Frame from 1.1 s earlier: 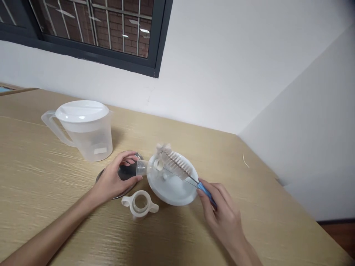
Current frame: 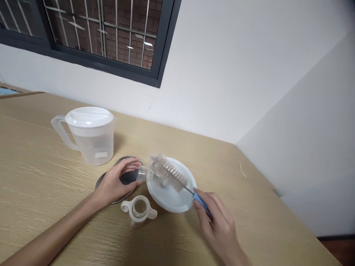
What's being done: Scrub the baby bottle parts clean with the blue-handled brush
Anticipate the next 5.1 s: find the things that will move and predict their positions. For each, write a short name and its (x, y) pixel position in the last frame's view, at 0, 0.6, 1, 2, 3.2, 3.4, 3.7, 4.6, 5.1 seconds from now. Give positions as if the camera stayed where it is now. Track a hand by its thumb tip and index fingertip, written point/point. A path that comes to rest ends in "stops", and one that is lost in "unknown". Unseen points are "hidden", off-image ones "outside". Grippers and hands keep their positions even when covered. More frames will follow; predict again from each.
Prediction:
clear plastic bottle cap: (145, 174) (143, 174) (142, 172) (141, 169) (143, 175) (143, 174) (143, 176) (142, 176) (137, 160)
left hand: (140, 181)/(138, 160) (138, 180)/(137, 161) (139, 179)/(140, 165) (138, 170)/(138, 165) (140, 183)/(137, 159) (140, 182)/(137, 159) (139, 181)/(136, 159) (139, 182)/(135, 161) (131, 158)/(138, 164)

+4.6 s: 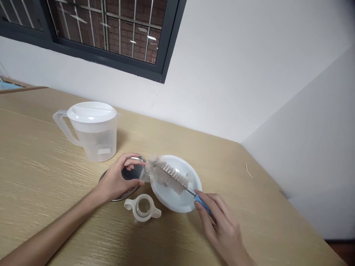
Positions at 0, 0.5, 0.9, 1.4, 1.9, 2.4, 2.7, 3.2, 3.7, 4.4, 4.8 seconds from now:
blue-handled bottle brush: (177, 182) (186, 178) (178, 182) (177, 182) (189, 178) (187, 178) (186, 177) (187, 177) (179, 182) (177, 182) (176, 185)
clear plastic bottle cap: (146, 174) (141, 157) (140, 159) (140, 158) (144, 167) (146, 168) (146, 170) (145, 169) (142, 168) stops
left hand: (143, 180)/(139, 158) (135, 156)/(141, 161) (135, 156)/(141, 164) (134, 156)/(140, 164) (142, 170)/(142, 160) (141, 173)/(140, 156) (142, 174)/(141, 158) (143, 176)/(140, 158) stops
right hand: (201, 205)/(196, 192) (205, 204)/(202, 193) (200, 205)/(196, 192) (201, 206)/(197, 192) (208, 205)/(205, 192) (205, 202)/(201, 191) (204, 201)/(200, 189) (205, 201)/(201, 189) (201, 206)/(196, 192) stops

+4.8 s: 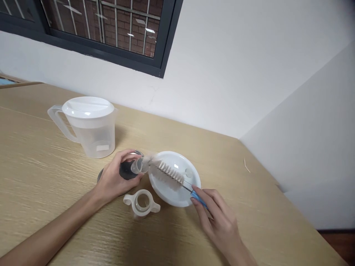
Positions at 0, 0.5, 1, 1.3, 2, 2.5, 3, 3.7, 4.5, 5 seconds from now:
blue-handled bottle brush: (175, 180) (172, 181) (174, 179) (181, 174) (174, 178) (183, 173) (182, 173) (182, 173) (175, 177) (186, 170)

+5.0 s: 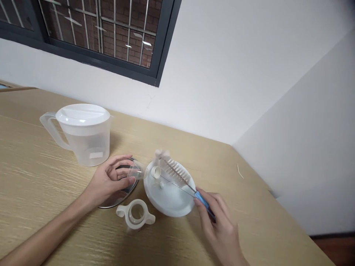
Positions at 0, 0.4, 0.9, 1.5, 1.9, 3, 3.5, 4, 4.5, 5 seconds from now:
blue-handled bottle brush: (181, 178) (180, 176) (182, 175) (179, 181) (173, 185) (180, 177) (177, 179) (172, 180) (176, 180) (180, 180)
clear plastic bottle cap: (136, 171) (138, 171) (137, 166) (138, 169) (140, 171) (137, 165) (135, 162) (135, 161) (134, 161) (136, 167)
left hand: (136, 177)/(131, 158) (138, 180)/(137, 162) (137, 176)/(135, 162) (136, 177)/(134, 161) (137, 179)/(137, 164) (136, 169)/(136, 163) (132, 163)/(136, 165) (131, 165)/(136, 164) (129, 164)/(132, 165) (137, 176)/(129, 160)
right hand: (199, 203)/(195, 191) (197, 202)/(194, 190) (198, 202)/(194, 191) (198, 206)/(193, 195) (194, 206)/(190, 194) (196, 203)/(193, 192) (194, 204)/(191, 192) (191, 206)/(187, 195) (195, 208)/(191, 195) (198, 207)/(195, 195)

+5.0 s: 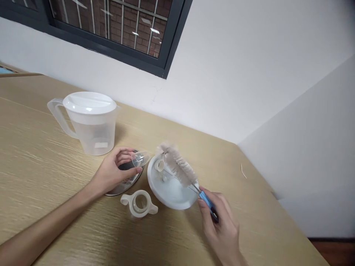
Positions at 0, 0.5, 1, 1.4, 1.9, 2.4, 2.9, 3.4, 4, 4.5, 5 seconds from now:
blue-handled bottle brush: (185, 174) (185, 174) (183, 175) (183, 174) (183, 174) (176, 178) (178, 179) (177, 179) (181, 176) (175, 181) (180, 178)
clear plastic bottle cap: (140, 159) (143, 163) stops
left hand: (142, 168)/(134, 152) (140, 173)/(137, 152) (141, 172)/(137, 152) (140, 173)/(138, 151) (140, 173)/(138, 153) (139, 171)/(138, 154) (142, 169)/(140, 154) (140, 166)/(139, 153) (141, 173)/(137, 150) (141, 173)/(140, 151) (140, 164)/(141, 152)
right hand: (201, 202)/(199, 190) (200, 201)/(198, 189) (199, 200)/(196, 188) (199, 199)/(196, 187) (199, 199)/(196, 188) (196, 201)/(192, 189) (196, 204)/(193, 191) (196, 204)/(192, 191) (198, 199)/(194, 188) (196, 204)/(191, 192) (198, 204)/(194, 191)

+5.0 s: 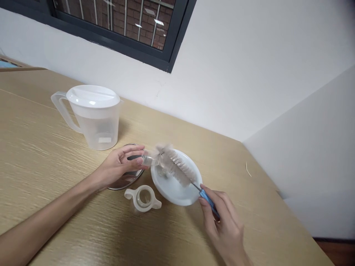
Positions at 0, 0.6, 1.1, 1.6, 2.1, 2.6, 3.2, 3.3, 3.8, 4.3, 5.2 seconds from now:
blue-handled bottle brush: (185, 174) (185, 174) (188, 171) (187, 171) (191, 170) (181, 176) (189, 171) (192, 170) (190, 170) stops
left hand: (145, 159)/(145, 147) (143, 157)/(145, 149) (145, 166)/(145, 147) (145, 165)/(146, 148) (140, 154)/(143, 146) (145, 167)/(145, 147) (144, 174)/(145, 148) (144, 174)/(146, 150) (145, 170)/(145, 148) (145, 171)/(146, 148) (145, 165)/(145, 149)
right hand: (203, 201)/(199, 188) (204, 201)/(202, 188) (206, 197)/(203, 186) (204, 197)/(202, 187) (208, 197)/(207, 187) (202, 200)/(199, 188) (206, 196)/(204, 185) (209, 197)/(207, 186) (207, 195)/(204, 184) stops

